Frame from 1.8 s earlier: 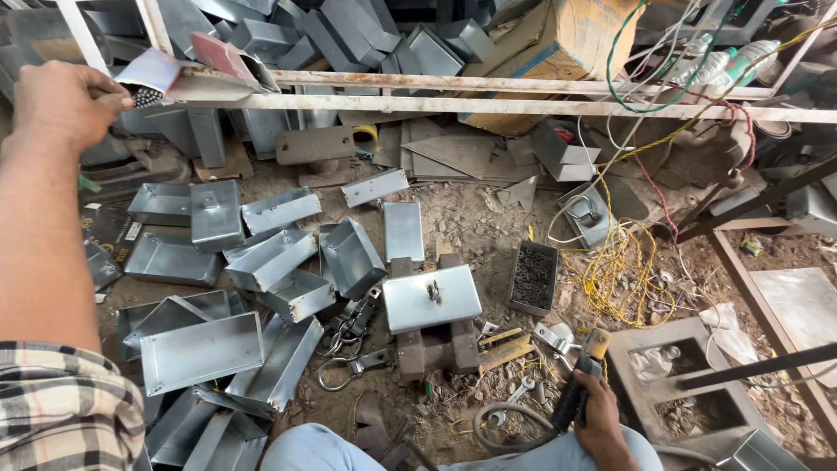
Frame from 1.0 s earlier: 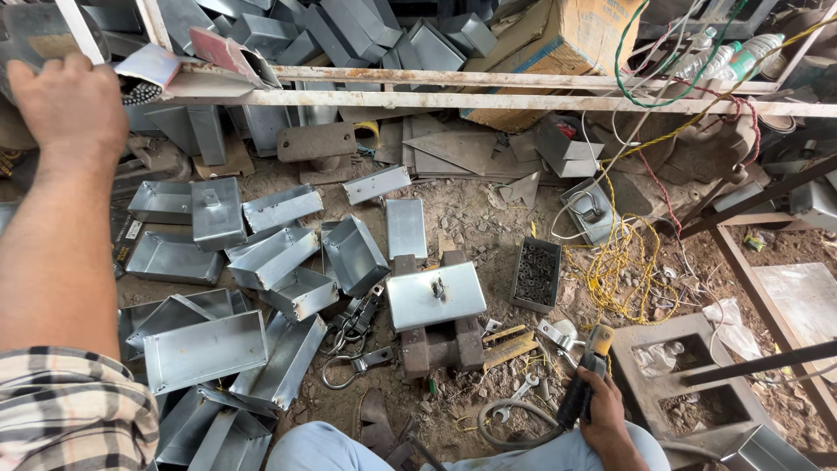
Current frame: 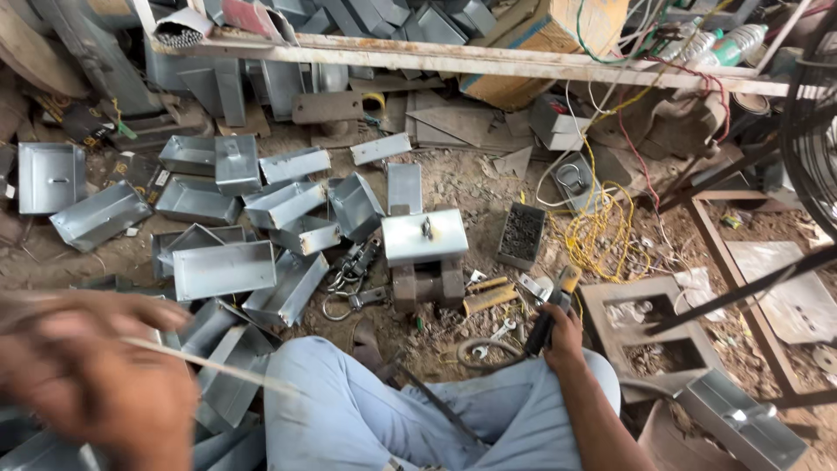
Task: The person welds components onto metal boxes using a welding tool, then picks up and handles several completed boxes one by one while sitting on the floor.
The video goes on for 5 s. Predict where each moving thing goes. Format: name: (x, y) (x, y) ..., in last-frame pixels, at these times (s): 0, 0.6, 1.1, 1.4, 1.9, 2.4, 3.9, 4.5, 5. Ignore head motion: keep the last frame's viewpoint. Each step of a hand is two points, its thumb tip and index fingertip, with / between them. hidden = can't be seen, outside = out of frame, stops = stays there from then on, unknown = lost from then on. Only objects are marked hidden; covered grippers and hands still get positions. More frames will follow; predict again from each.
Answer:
black and yellow electrode holder: (551, 311) (541, 340) (505, 371) (503, 375) (501, 376) (503, 374) (609, 347) stops
thin welding rod: (216, 365) (415, 350) (376, 366) (378, 361) (366, 350) (361, 347) (580, 236) (579, 238) (582, 243)
left hand: (152, 283)/(150, 276) (399, 373)/(405, 363) (421, 364)/(420, 348) (425, 361)/(423, 345) (418, 352)/(420, 337) (423, 343)/(422, 333) (359, 397)/(352, 378) (425, 417)/(418, 374) (445, 363)/(435, 278)
right hand: (549, 307)/(548, 303) (553, 341)/(525, 332) (512, 377)/(490, 361) (512, 382)/(489, 366) (508, 383)/(487, 369) (500, 382)/(487, 372) (612, 340)/(599, 341) stops

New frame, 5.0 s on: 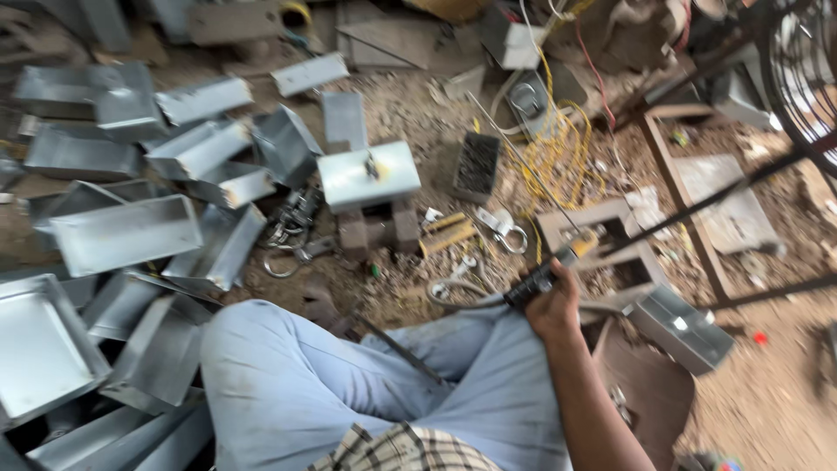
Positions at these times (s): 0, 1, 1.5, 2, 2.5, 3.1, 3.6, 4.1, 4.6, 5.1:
black and yellow electrode holder: (551, 271) (543, 268) (541, 270) (539, 267) (539, 267) (535, 270) (536, 282) (520, 286) (500, 325) (511, 343)
thin welding rod: (524, 161) (518, 165) (518, 168) (514, 167) (515, 168) (513, 166) (494, 165) (496, 182) (473, 208) (527, 226)
left hand: (340, 312)/(326, 201) (327, 308)/(320, 280) (324, 338)/(320, 323) (324, 336)/(320, 323) (325, 339)/(321, 327) (321, 341)/(318, 328) (299, 365)/(293, 353) (441, 345)/(437, 299) (487, 370)/(481, 346) (492, 374)/(483, 343)
right hand: (554, 263)/(544, 262) (547, 263)/(535, 264) (545, 259)/(536, 260) (543, 259)/(535, 262) (545, 260)/(535, 261) (542, 262)/(530, 262) (530, 283)/(529, 277) (506, 303)/(508, 276) (599, 353)/(596, 339) (605, 402)/(621, 387)

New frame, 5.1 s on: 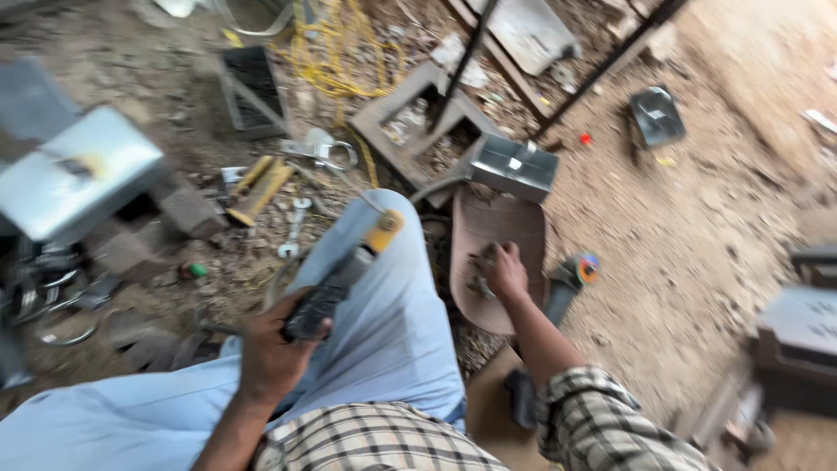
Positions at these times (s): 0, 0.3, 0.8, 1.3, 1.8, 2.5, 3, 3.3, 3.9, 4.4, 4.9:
black and yellow electrode holder: (344, 276) (353, 269) (343, 267) (302, 269) (283, 256) (349, 208) (360, 199) (356, 196) (356, 195) (354, 194) (348, 198)
thin welding rod: (301, 141) (312, 141) (269, 115) (249, 136) (163, 119) (267, 99) (252, 103) (241, 108) (247, 109) (247, 105) (242, 114)
small metal plate with a hole: hidden hidden hidden hidden hidden (225, 305) (172, 301) (170, 294) (93, 220) (140, 233) (148, 245)
left hand: (333, 320)/(319, 290) (303, 306)/(320, 289) (279, 304)/(306, 287) (241, 308)/(246, 295) (233, 309)/(237, 293) (213, 303)/(219, 289) (179, 301)/(176, 288) (169, 305)/(170, 301) (106, 233)/(94, 227) (143, 246)/(119, 236) (130, 259)/(83, 228)
right hand: (485, 264)/(494, 244) (486, 251)/(494, 245) (328, 264)/(326, 239) (299, 278)/(282, 265) (288, 291)/(275, 256) (328, 236)/(335, 208) (344, 231)/(350, 200) (339, 231)/(345, 197) (337, 229)/(344, 197) stops

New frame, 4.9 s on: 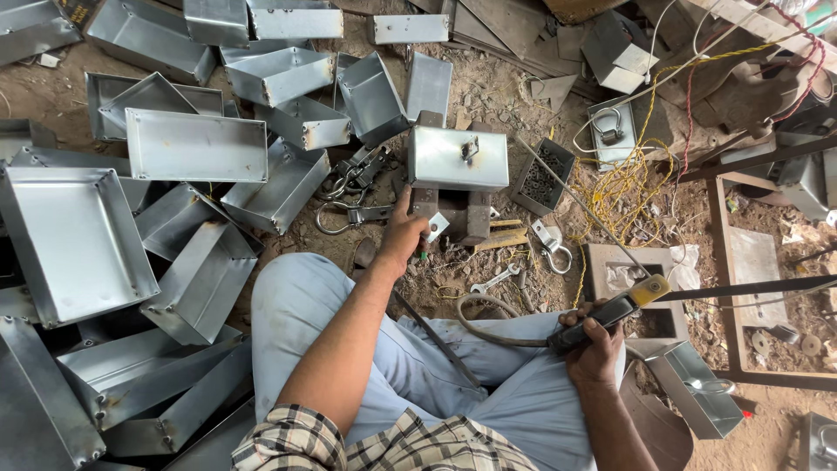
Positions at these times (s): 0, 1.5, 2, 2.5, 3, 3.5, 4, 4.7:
left hand: (425, 229)/(407, 186) (403, 195)/(398, 208) (406, 191)/(406, 188) (407, 191)/(407, 194) (412, 183)/(412, 193) stops

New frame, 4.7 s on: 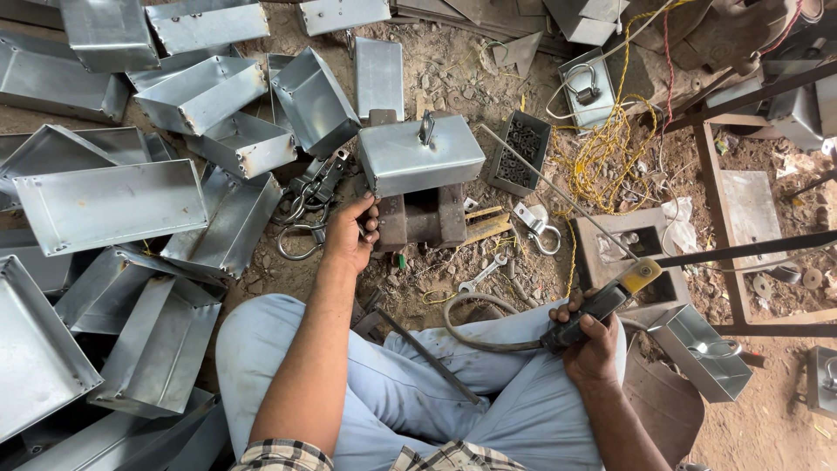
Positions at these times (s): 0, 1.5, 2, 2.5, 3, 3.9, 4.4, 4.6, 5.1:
thin welding rod: (560, 192) (587, 192) (581, 192) stops
left hand: (369, 196)/(372, 201) (397, 242)/(373, 213) (376, 285)/(368, 255) (365, 289)/(362, 259) (369, 290)/(367, 260) (398, 231)/(351, 188) (401, 231)/(353, 192) (402, 232)/(354, 192) (400, 230)/(352, 183)

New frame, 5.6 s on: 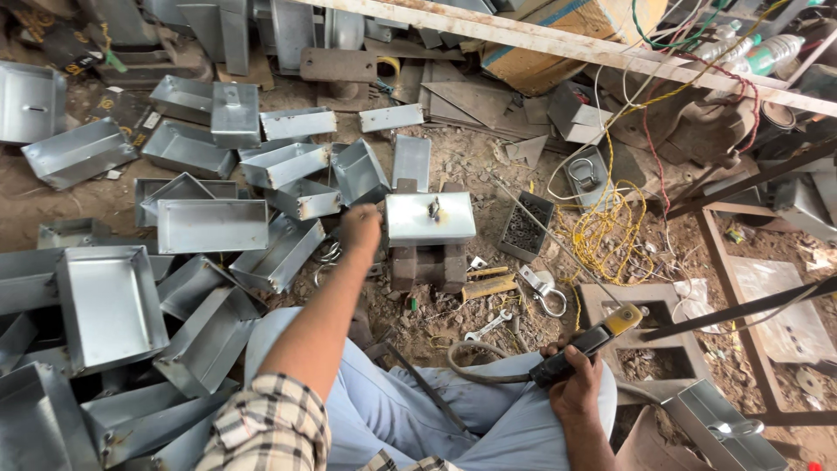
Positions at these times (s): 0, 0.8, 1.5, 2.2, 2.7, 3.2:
left hand: (381, 214)/(376, 204) (367, 243)/(370, 239) (390, 325)/(391, 307) stops

